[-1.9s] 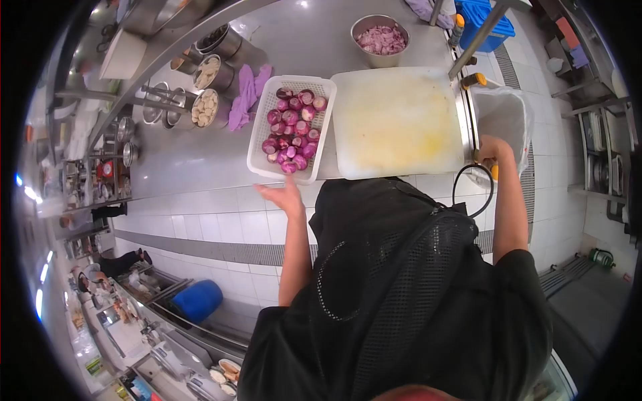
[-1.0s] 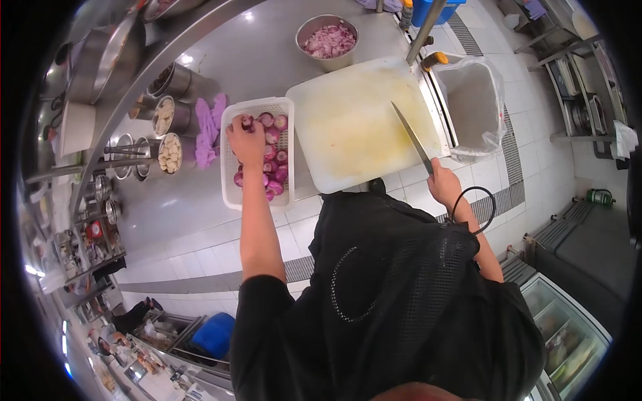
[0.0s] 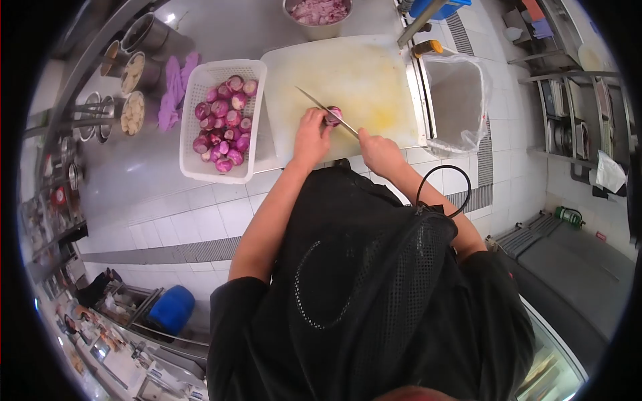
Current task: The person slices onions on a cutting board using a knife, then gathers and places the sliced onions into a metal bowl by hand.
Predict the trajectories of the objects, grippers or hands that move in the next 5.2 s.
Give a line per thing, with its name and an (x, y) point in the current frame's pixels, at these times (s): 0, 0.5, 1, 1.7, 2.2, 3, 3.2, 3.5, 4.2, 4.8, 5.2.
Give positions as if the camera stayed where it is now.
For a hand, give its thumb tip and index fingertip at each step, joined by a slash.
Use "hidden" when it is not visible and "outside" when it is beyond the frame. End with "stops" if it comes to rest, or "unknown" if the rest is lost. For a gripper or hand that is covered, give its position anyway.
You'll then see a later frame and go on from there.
kitchen knife with yellow handle: (334, 115) (346, 108) (352, 101) (348, 93) (347, 95) (347, 95) (346, 94) (348, 92) (354, 101) (352, 92) (354, 103)
peeled red onion: (332, 116) (343, 105) (352, 108) (354, 107) (354, 107) (354, 107) (354, 107) (354, 107) (355, 107) (359, 106) (353, 119)
left hand: (329, 127)/(325, 115) (335, 117)/(334, 105) (351, 118)/(350, 110) (377, 195)/(377, 203) (376, 190)/(391, 212) (228, 226)/(301, 265) (219, 234)/(286, 264) (229, 215)/(297, 235) (349, 119)/(355, 115) (349, 119)/(359, 115) (349, 128)/(355, 125)
right hand: (366, 144)/(367, 139) (369, 130)/(371, 124) (379, 135)/(382, 126) (375, 122)/(378, 117) (373, 124)/(377, 116) (373, 125)/(375, 115) (375, 126)/(378, 116) (369, 122)/(373, 113) (379, 136)/(383, 129) (375, 125)/(377, 119) (377, 137)/(379, 130)

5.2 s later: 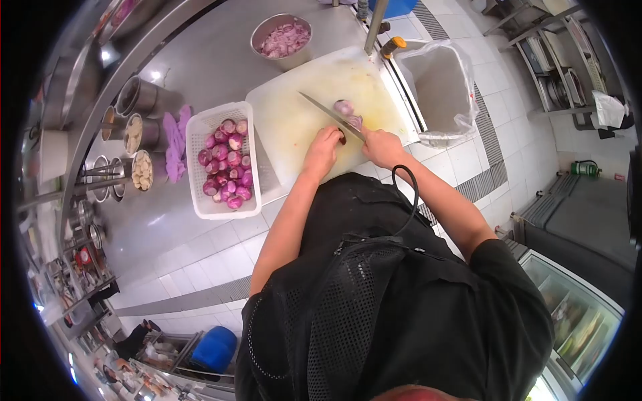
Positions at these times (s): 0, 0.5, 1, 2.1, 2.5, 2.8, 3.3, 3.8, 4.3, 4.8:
kitchen knife with yellow handle: (338, 118) (336, 121) (336, 117) (335, 129) (328, 129) (338, 119) (337, 127) (323, 121) (319, 142) (336, 121)
peeled red onion: (341, 133) (347, 127) (344, 114) (332, 140) (332, 140) (324, 134) (338, 134) (336, 129) (346, 119) (346, 119)
left hand: (338, 142)/(342, 139) (341, 138)/(342, 133) (334, 122)/(335, 116) (332, 143)/(332, 136) (333, 141)/(331, 135) (330, 139)/(333, 136) (332, 137)/(335, 134) (332, 137)/(333, 134) (219, 165)/(208, 160) (282, 138)/(271, 134)
right hand: (367, 144)/(368, 137) (367, 147)/(365, 137) (364, 143)/(366, 137) (369, 151)/(370, 144) (361, 149)/(360, 144) (363, 141)/(364, 133) (368, 150)/(369, 144) (357, 143)/(357, 138) (356, 156)/(356, 148) (367, 143)/(369, 138)

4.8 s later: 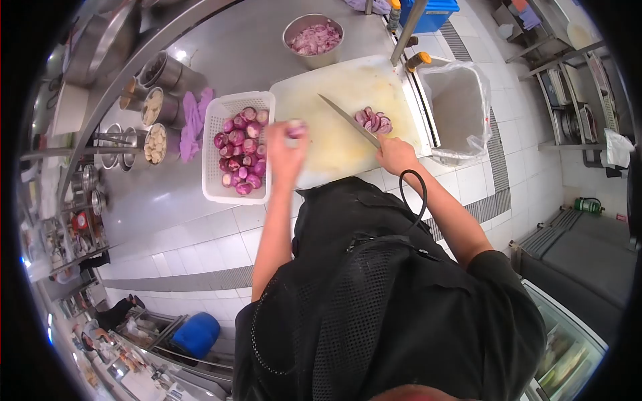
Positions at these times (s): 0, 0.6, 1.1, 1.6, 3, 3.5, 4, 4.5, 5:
kitchen knife with yellow handle: (355, 124) (348, 133) (352, 122) (350, 121) (348, 123) (347, 124) (343, 150) (353, 133) (353, 133)
peeled red onion: (295, 130) (343, 132) (352, 132) (352, 135) (359, 136) (359, 136) (360, 112) (326, 141) (262, 171)
left hand: (302, 132)/(292, 125) (341, 143)/(340, 133) (352, 137)/(352, 128) (351, 139)/(352, 131) (352, 141)/(356, 135) (351, 142)/(354, 138) (356, 107)/(363, 98) (330, 153)/(329, 143) (286, 369)/(208, 398)
right hand: (382, 149)/(385, 145) (383, 158)/(383, 150) (378, 148)/(378, 141) (376, 144)/(376, 138) (377, 147)/(377, 142) (376, 149)/(376, 143) (370, 170)/(372, 163) (382, 159)/(382, 152) (380, 159)/(382, 152)

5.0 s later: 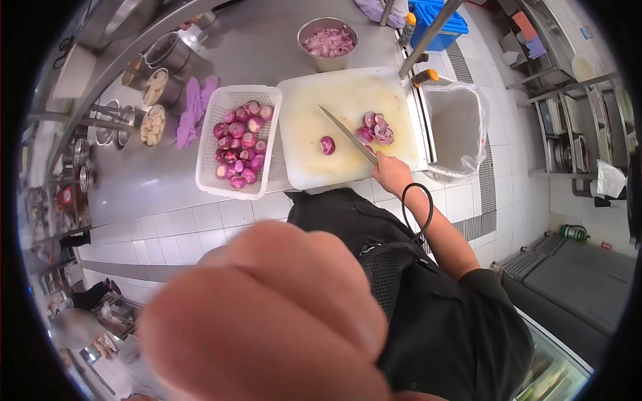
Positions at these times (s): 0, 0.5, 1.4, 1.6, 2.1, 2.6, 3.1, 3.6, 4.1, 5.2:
kitchen knife with yellow handle: (354, 139) (359, 145) (338, 123) (336, 124) (339, 129) (338, 130) (337, 131) (332, 146) (346, 130) (326, 135)
peeled red onion: (327, 145) (327, 145) (347, 137) (348, 136) (338, 148) (346, 139) (345, 138) (352, 132) (354, 123) hidden
peeled red onion: hidden hidden (237, 129) (237, 129) (237, 129) (237, 129) (237, 129) (237, 128) (238, 127) (340, 143)
left hand: (336, 364)/outside (335, 143)/(341, 127) (344, 143)/(344, 138) (346, 145)/(347, 138) (330, 152)/(340, 146) (336, 147)/(343, 142) (336, 148)/(341, 142) (253, 131)/(246, 126) (257, 134)/(246, 131) (337, 157)/(339, 147)
right hand: (378, 168)/(380, 162) (374, 166)/(378, 159) (365, 152)/(366, 147) (360, 156)/(363, 149) (367, 159)/(367, 153) (365, 157)/(365, 153) (364, 159)/(364, 153) (361, 169)/(363, 162) (368, 161)/(372, 154) (356, 163)/(355, 153)

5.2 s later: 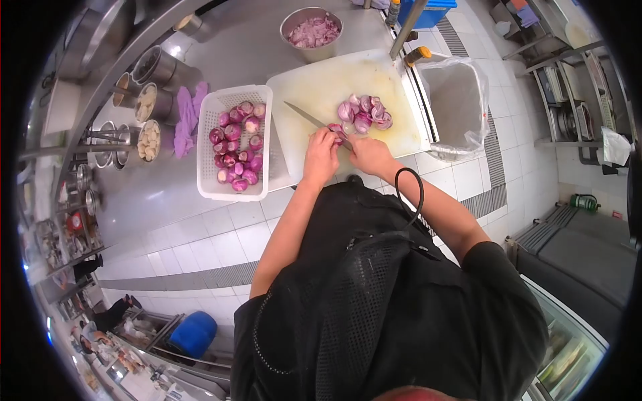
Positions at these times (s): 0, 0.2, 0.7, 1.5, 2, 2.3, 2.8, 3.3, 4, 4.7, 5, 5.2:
kitchen knife with yellow handle: (322, 126) (336, 121) (329, 119) (334, 121) (334, 122) (335, 124) (334, 125) (333, 125) (335, 138) (349, 135) (342, 132) (338, 128)
peeled red onion: (336, 133) (342, 136) (343, 135) (348, 137) (348, 136) (349, 136) (348, 136) (348, 134) (355, 107) (328, 122) (324, 149) (331, 147)
left hand: (335, 147)/(337, 137) (340, 141)/(340, 134) (343, 143)/(341, 139) (342, 145)/(346, 142) (341, 142)/(344, 138) (339, 145)/(344, 140) (336, 143)/(341, 136) (337, 143)/(340, 140) (351, 122)/(353, 104) (333, 124)/(333, 114) (328, 158)/(329, 151) (329, 149)/(329, 142)
right hand: (356, 151)/(355, 141) (368, 145)/(367, 137) (360, 148)/(362, 143) (367, 148)/(367, 140) (366, 149)/(367, 143) (366, 149)/(366, 143) (365, 147)/(363, 141) (365, 149)/(364, 143) (366, 163)/(368, 154) (377, 157)/(379, 149) (374, 156)/(376, 149) (371, 156)/(371, 148)

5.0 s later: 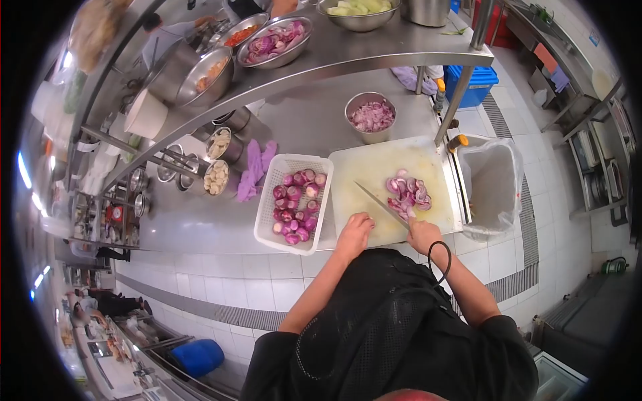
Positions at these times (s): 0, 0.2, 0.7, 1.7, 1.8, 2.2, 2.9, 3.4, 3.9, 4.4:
kitchen knife with yellow handle: (387, 210) (384, 205) (382, 204) (381, 196) (383, 199) (379, 198) (378, 196) (386, 208) (389, 200) (385, 200)
peeled red onion: (370, 222) (376, 221) (385, 216) (391, 211) (392, 211) (391, 211) (388, 214) hidden hidden hidden
peeled red onion: (280, 191) (280, 191) (280, 191) (280, 191) (280, 191) (280, 191) (280, 191) (283, 187) (287, 182) (374, 216)
left hand: (373, 230)/(374, 224) (374, 223)/(375, 216) (382, 217)/(385, 213) (383, 215)/(387, 211) (383, 213)/(386, 209) (381, 217)/(387, 210) (378, 219)/(382, 213) (286, 189)/(275, 186) (290, 181)/(280, 176) (372, 225)/(371, 214)
right hand: (411, 233)/(414, 227) (409, 232)/(410, 225) (407, 227)/(408, 220) (407, 220)/(406, 215) (407, 221)/(407, 215) (406, 223)/(406, 218) (402, 223)/(404, 216) (409, 229)/(411, 224) (411, 223)/(414, 218) (406, 222)/(410, 218)

